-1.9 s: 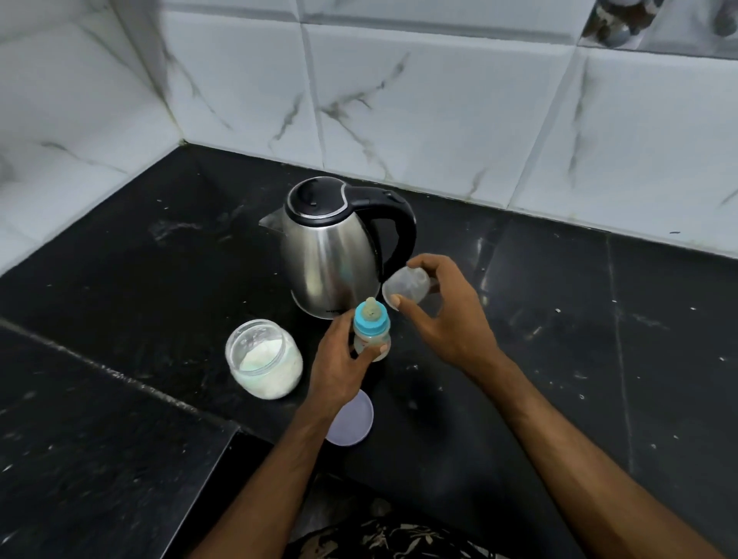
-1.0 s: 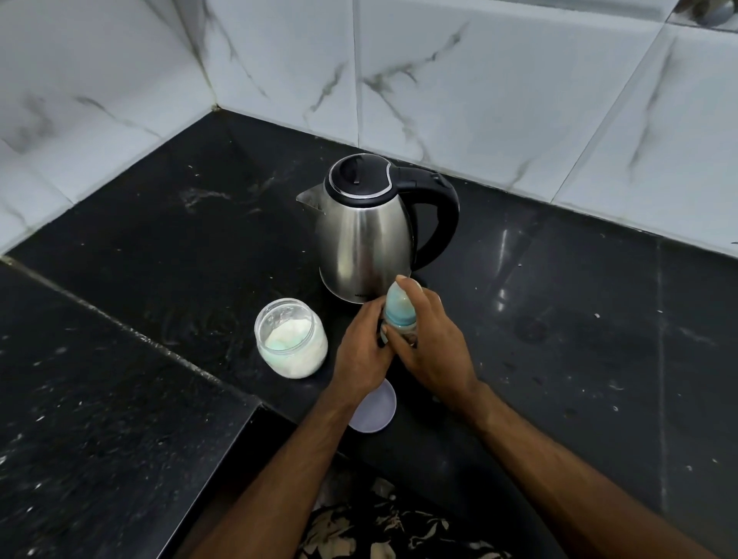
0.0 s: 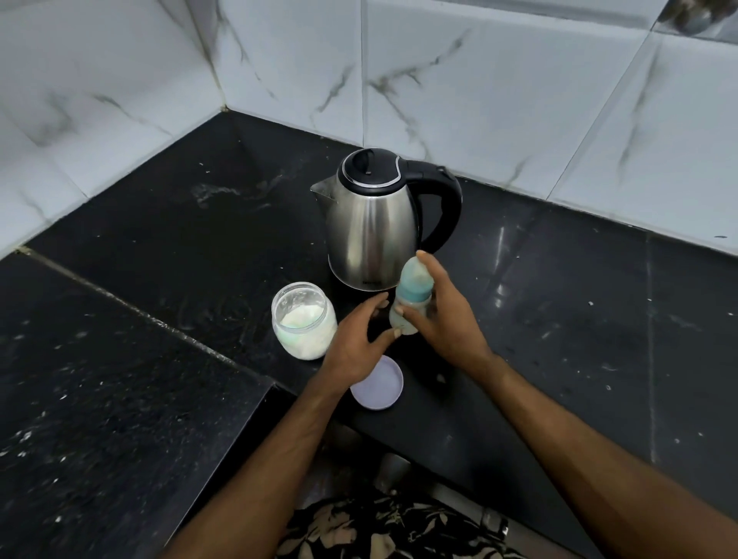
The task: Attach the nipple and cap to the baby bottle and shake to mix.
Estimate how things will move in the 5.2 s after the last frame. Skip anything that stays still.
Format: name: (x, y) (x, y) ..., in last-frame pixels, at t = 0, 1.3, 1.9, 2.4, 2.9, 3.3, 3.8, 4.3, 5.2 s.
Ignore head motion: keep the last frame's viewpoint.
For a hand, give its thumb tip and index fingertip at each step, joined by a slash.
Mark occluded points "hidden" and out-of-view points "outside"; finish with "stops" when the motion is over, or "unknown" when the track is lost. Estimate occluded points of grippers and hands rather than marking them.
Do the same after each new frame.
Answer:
baby bottle with turquoise collar: (411, 304) (408, 337) (417, 311) (414, 307) (438, 276) (417, 304) (406, 309) (447, 261) (401, 328)
clear plastic bottle cap: (416, 277) (426, 289) (446, 268) (441, 262) (479, 246) (446, 261) (429, 260) (487, 236) (419, 280)
left hand: (399, 330)/(387, 294) (373, 355)/(376, 335) stops
right hand: (397, 309)/(417, 251) (413, 322)/(435, 271) (428, 291)/(453, 252) (420, 290)/(448, 244) (453, 263)/(476, 237) (425, 282)/(451, 247) (411, 293)/(436, 245) (464, 250)/(477, 227) (402, 315)/(426, 262)

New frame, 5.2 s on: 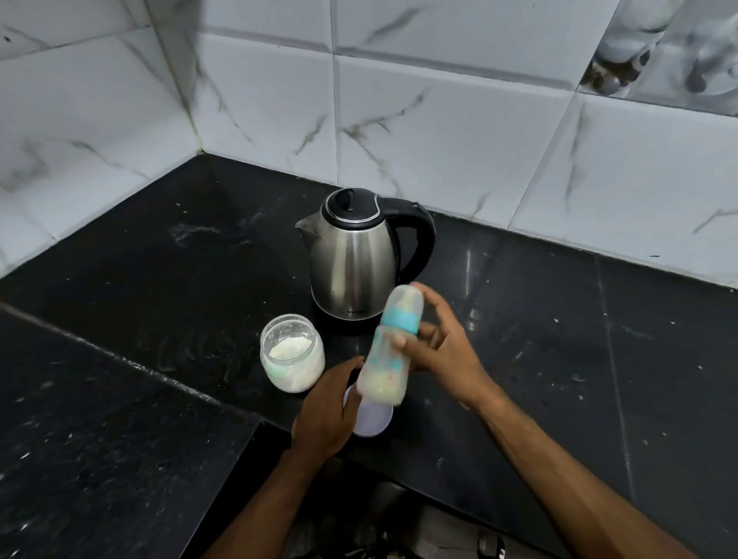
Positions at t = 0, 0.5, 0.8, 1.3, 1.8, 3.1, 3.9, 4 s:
baby bottle with turquoise collar: (390, 352) (430, 301) (424, 304) (400, 331) (403, 337) (402, 334) (408, 343) (429, 312)
clear plastic bottle cap: (404, 305) (463, 274) (455, 273) (429, 293) (423, 292) (422, 289) (424, 298) (457, 276)
right hand: (390, 339)/(408, 289) (442, 288)/(457, 266) (437, 289)/(453, 263) (412, 315)/(431, 282) (407, 319)/(427, 278) (413, 315)/(426, 275) (410, 331)/(428, 284) (441, 295)/(459, 266)

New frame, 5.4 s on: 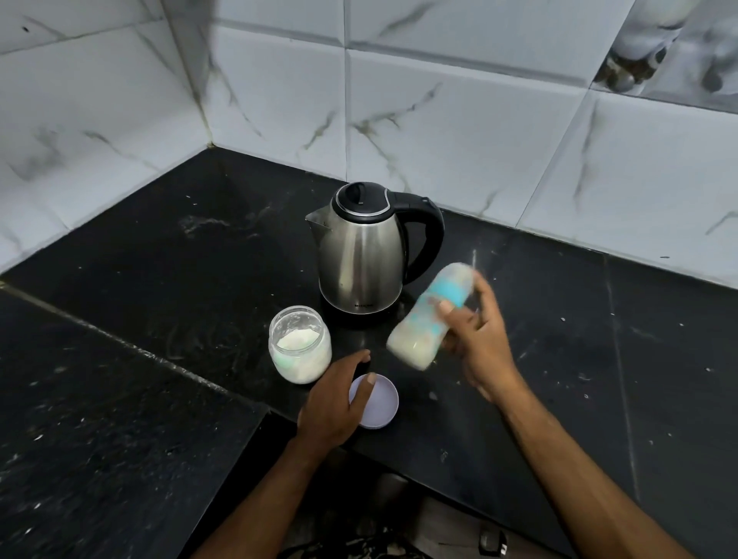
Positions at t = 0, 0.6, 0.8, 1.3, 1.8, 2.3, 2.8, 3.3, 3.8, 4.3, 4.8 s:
baby bottle with turquoise collar: (428, 320) (404, 348) (445, 302) (410, 345) (431, 308) (407, 336) (423, 310) (404, 328) (419, 324) (433, 299) (414, 318)
clear plastic bottle cap: (455, 281) (422, 302) (480, 275) (431, 300) (464, 274) (430, 292) (452, 273) (431, 286) (444, 283) (464, 266) (432, 272)
right hand: (435, 302)/(460, 270) (413, 337)/(427, 286) (453, 289)/(472, 268) (420, 326)/(436, 284) (448, 292)/(463, 264) (419, 311)/(431, 280) (441, 291)/(449, 265) (418, 305)/(432, 275) (429, 303)/(445, 272) (441, 283)/(462, 257) (416, 302)/(435, 260)

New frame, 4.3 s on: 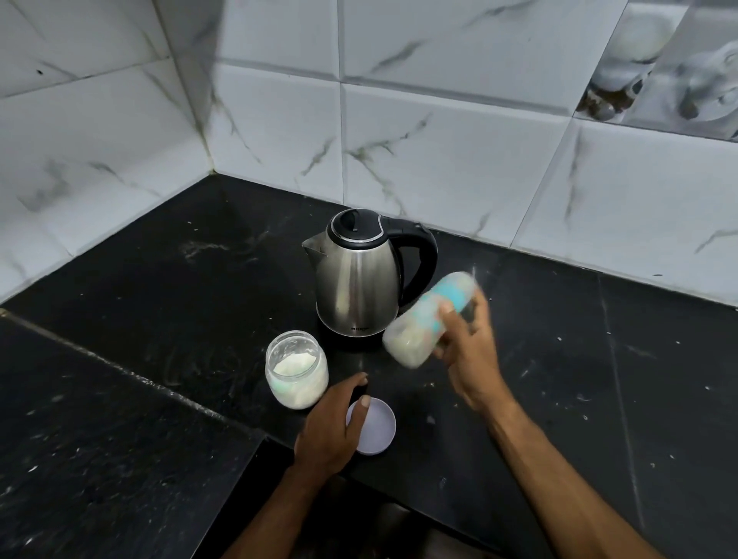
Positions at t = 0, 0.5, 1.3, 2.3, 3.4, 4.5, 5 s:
baby bottle with turquoise collar: (427, 323) (407, 343) (430, 307) (432, 309) (447, 306) (430, 316) (399, 367)
clear plastic bottle cap: (457, 289) (425, 297) (464, 278) (464, 280) (484, 277) (463, 282) (408, 318)
right hand: (434, 307)/(454, 281) (409, 327)/(427, 284) (435, 297)/(456, 270) (441, 298)/(455, 272) (457, 292)/(474, 270) (445, 304)/(461, 275) (400, 358)/(414, 298)

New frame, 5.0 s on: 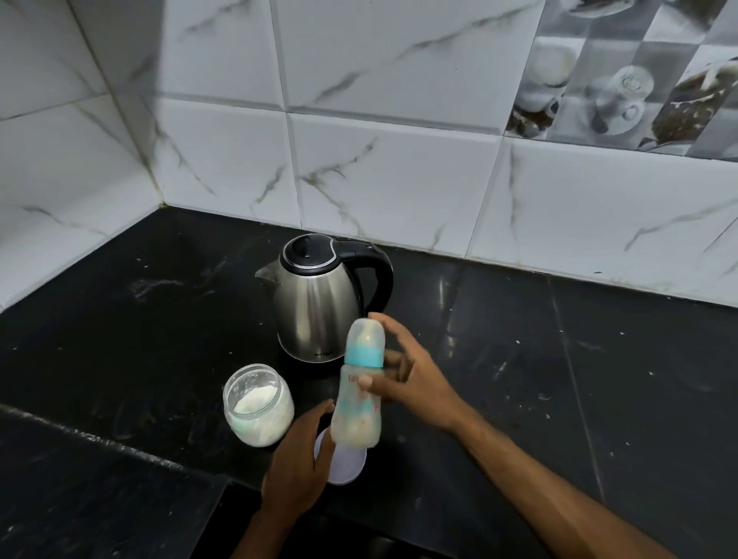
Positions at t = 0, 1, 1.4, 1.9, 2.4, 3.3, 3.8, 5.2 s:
baby bottle with turquoise collar: (360, 391) (373, 364) (363, 384) (377, 354) (385, 345) (368, 387) (387, 335) (399, 331)
clear plastic bottle cap: (366, 340) (394, 321) (377, 337) (397, 312) (413, 309) (377, 340) (411, 301) (426, 304)
right hand: (360, 382)/(370, 319) (378, 352)/(398, 309) (363, 369)/(383, 319) (386, 338)/(402, 299) (395, 333)/(410, 300) (367, 376)/(381, 323) (394, 322)/(406, 295) (407, 320)/(420, 295)

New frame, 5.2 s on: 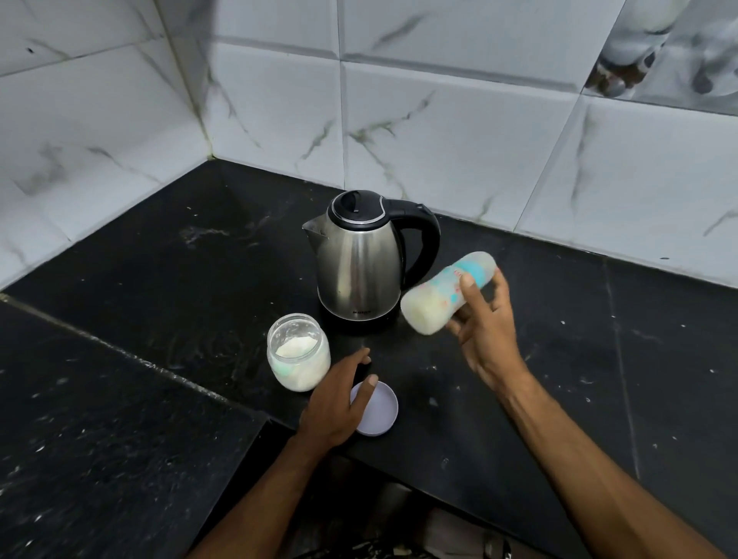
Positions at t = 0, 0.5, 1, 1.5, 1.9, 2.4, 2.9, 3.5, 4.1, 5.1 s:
baby bottle with turquoise collar: (444, 295) (405, 342) (445, 294) (411, 337) (406, 340) (436, 306) (409, 344) (414, 337) (444, 299) (424, 314)
clear plastic bottle cap: (476, 270) (420, 297) (479, 267) (429, 291) (423, 293) (468, 278) (426, 298) (432, 293) (476, 274) (451, 278)
right hand: (456, 283)/(469, 260) (413, 325)/(425, 281) (461, 280)/(470, 260) (419, 316)/(428, 280) (410, 323)/(426, 278) (451, 287)/(457, 272) (411, 327)/(428, 285) (423, 318)/(432, 281) (457, 283)/(463, 268) (433, 295)/(444, 272)

